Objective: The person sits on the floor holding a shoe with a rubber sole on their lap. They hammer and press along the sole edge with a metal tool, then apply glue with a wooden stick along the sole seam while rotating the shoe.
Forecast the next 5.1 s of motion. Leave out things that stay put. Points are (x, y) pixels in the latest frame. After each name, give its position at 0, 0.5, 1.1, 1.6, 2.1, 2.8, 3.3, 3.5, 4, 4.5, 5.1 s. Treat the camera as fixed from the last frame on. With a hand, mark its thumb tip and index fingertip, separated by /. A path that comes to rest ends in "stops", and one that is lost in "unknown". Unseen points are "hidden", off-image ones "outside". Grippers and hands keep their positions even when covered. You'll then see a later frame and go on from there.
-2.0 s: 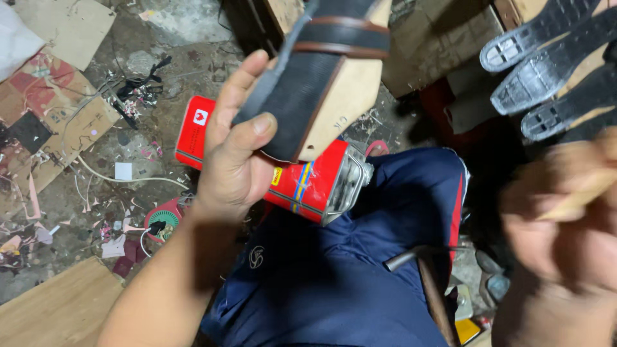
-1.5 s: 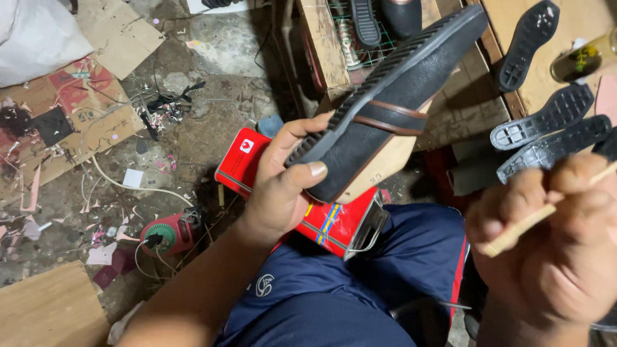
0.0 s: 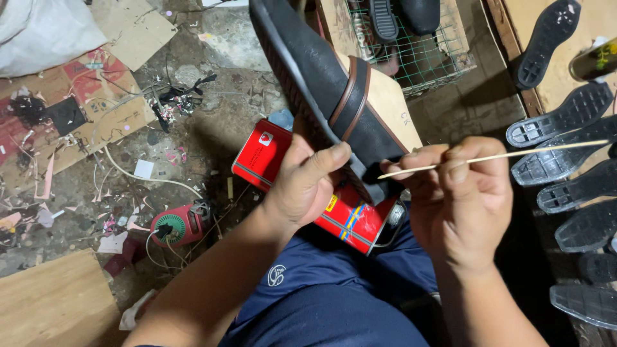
black loafer on a wooden last: (342, 101) (337, 100) (340, 106) (345, 113) (350, 109) (356, 106) (356, 105) (354, 104) (344, 111) (326, 101) (257, 101)
thin wooden stick: (492, 157) (490, 188) (491, 206) (489, 214) (487, 221) (491, 224) (498, 208) (497, 197) (529, 210) (477, 246) (491, 219)
left hand: (342, 149)/(335, 95) (342, 156)/(344, 101) (338, 162)/(346, 107) (349, 164)/(359, 119) (355, 160)/(372, 133) (361, 163)/(366, 118) (362, 164)/(368, 118) (359, 162)/(362, 115) (348, 151)/(354, 115) (323, 142)/(338, 117) (235, 132)/(258, 105)
right hand: (463, 162)/(456, 162) (443, 183)/(449, 173) (438, 195)/(449, 185) (421, 196)/(435, 188) (411, 189)/(421, 180) (408, 185)/(415, 176) (408, 180)/(418, 169) (397, 168)/(405, 156) (512, 208)/(523, 204) (437, 233)/(432, 230) (453, 216)/(448, 211)

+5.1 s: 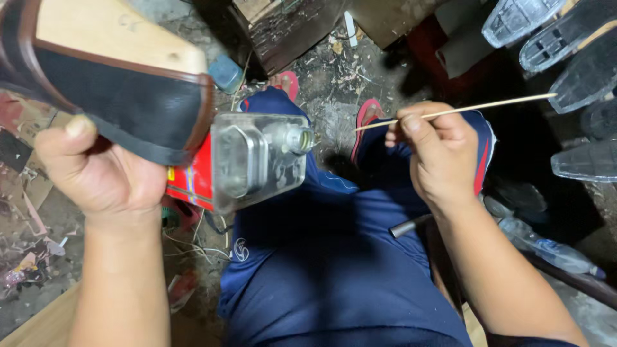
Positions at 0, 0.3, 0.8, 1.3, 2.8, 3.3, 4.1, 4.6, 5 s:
black loafer on a wooden last: (92, 72) (91, 67) (124, 53) (135, 51) (147, 57) outside (451, 58) (501, 81) (463, 94)
thin wooden stick: (456, 110) (438, 109) (400, 155) (376, 79) (286, 17) hidden hidden hidden hidden
red metal glue can: (241, 162) (241, 162) (241, 162) (241, 162) (241, 162) (234, 149) (94, 100) (147, 135) (142, 160)
left hand: (85, 125)/(100, 77) (91, 110)/(107, 69) (117, 92)/(134, 47) (125, 88)/(143, 39) (147, 101)/(176, 48) (293, 208)/(250, 105) (104, 135)/outside (160, 156)/(102, 123) (152, 185)/(100, 160)
right hand: (411, 121)/(406, 117) (391, 120)/(388, 119) (368, 151)/(363, 145) (357, 96)/(354, 111) (256, 61)/(258, 72) outside (428, 80)/(412, 92) (519, 137)/(495, 140) (508, 146)/(483, 146)

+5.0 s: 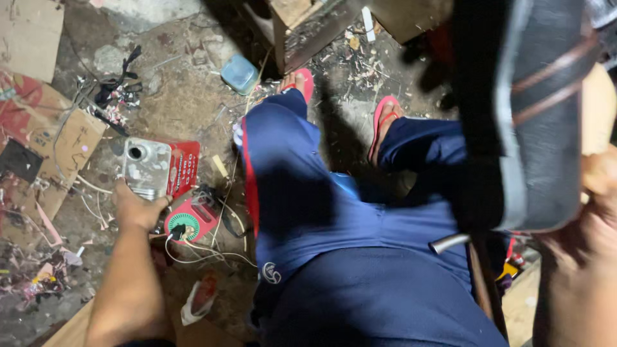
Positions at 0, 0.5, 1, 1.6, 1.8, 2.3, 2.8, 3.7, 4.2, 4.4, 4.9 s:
black loafer on a wooden last: (530, 106) (400, 121) (386, 171) (393, 238) (355, 185) (382, 220) (352, 238) (365, 238) (435, 238) (429, 237) (414, 232)
thin wooden stick: hidden (546, 151) (513, 176) (495, 96) (609, 108) outside (519, 79) (410, 129) outside outside (614, 297)
red metal glue can: (161, 169) (168, 182) stops
left hand: (174, 195)/(119, 170) (264, 187)/(255, 131) (314, 173)/(364, 128) (361, 261)/(403, 221) (342, 237)/(358, 164) (372, 237)/(378, 192) (313, 255)/(313, 195) (332, 201)/(351, 145) (432, 246)/(411, 173) (435, 253)/(422, 186) (420, 243)/(420, 206)
right hand: (584, 164)/(553, 162) (468, 175)/(448, 175) (456, 200)/(421, 189) (462, 134)/(441, 143) (581, 75)/(526, 95) (540, 169)/(541, 157) (493, 72)/(482, 85) (385, 172)/(382, 168) (530, 210)/(536, 196) (508, 243)/(527, 232) (483, 245)/(508, 238)

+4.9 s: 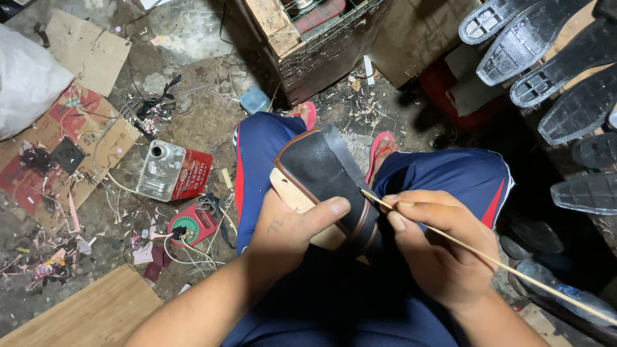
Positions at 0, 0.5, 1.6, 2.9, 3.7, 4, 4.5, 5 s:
black loafer on a wooden last: (339, 200) (338, 201) (216, 163) (221, 214) (223, 211) (218, 195) (315, 189) (325, 187)
thin wooden stick: (487, 257) (475, 259) (467, 145) (317, 115) (360, 89) (415, 135) (514, 205) (485, 246)
left hand: (340, 207)/(348, 182) (341, 206)/(341, 159) (212, 170)/(192, 130) (180, 200)/(196, 175) (184, 207)/(208, 174) (187, 197)/(203, 162) (310, 190)/(293, 131) (330, 200)/(318, 148)
right hand: (396, 218)/(407, 206) (390, 217)/(399, 205) (399, 147)/(402, 144) (302, 138)/(300, 124) (348, 109)/(346, 102) (407, 149)/(405, 146) (472, 211)/(478, 213) (398, 216)/(422, 207)

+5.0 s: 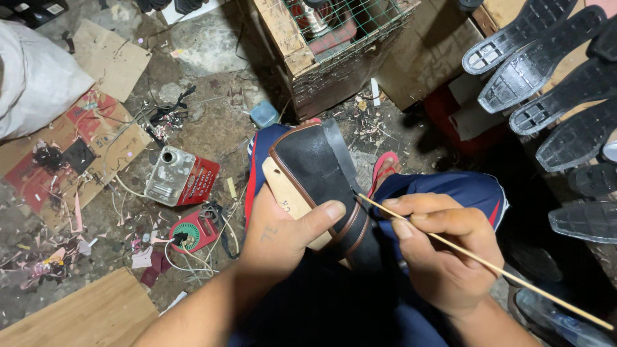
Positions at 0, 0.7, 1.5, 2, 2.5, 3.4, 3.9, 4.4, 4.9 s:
black loafer on a wooden last: (333, 198) (327, 195) (328, 193) (331, 190) (335, 189) (334, 195) (338, 200) (301, 170) (355, 195)
thin wooden stick: (482, 261) (411, 268) (421, 270) (421, 274) (431, 248) (414, 155) (417, 155) (418, 180) (494, 106)
left hand: (337, 209)/(328, 160) (335, 207)/(330, 163) (348, 217)/(342, 169) (355, 219)/(340, 163) (349, 213)/(337, 156) (337, 185)/(343, 152) (345, 190)/(348, 152) (287, 170)/(282, 124) (211, 176)/(325, 190)
right hand: (400, 230)/(424, 221) (371, 231)/(382, 220) (379, 235)/(394, 226) (380, 232)/(388, 225) (405, 225)/(431, 236) (381, 189)/(375, 180) (378, 182)/(377, 178) (426, 199)/(379, 195) (517, 109)/(416, 133)

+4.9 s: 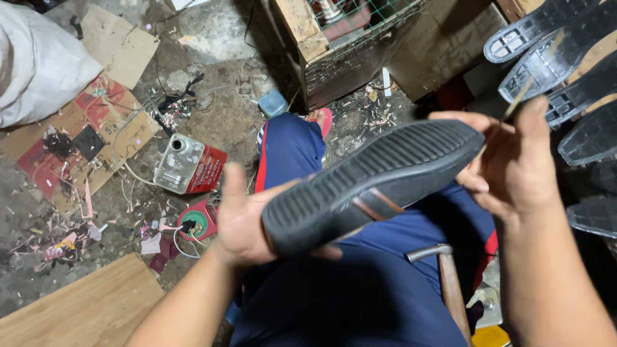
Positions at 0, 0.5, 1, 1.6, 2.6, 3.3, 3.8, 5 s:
black loafer on a wooden last: (371, 185) (260, 141) (237, 158) (226, 170) (235, 170) (236, 172) (241, 171) (244, 172)
thin wooden stick: (521, 94) (424, 133) (359, 132) (329, 131) (320, 129) (319, 131) (320, 130) (321, 136)
left hand: (226, 163)/(339, 179) (186, 194)/(288, 148) (157, 207)/(255, 152) (146, 212)/(243, 160) (159, 210)/(247, 162) (160, 213)/(251, 166) (171, 209)/(255, 162) (174, 208)/(260, 163)
right hand: (547, 97)/(433, 124) (412, 135)/(394, 147) (342, 134)/(340, 146) (311, 133)/(315, 147) (305, 134)/(307, 144) (305, 136)/(307, 147) (308, 135)/(309, 146) (310, 136)/(312, 147)

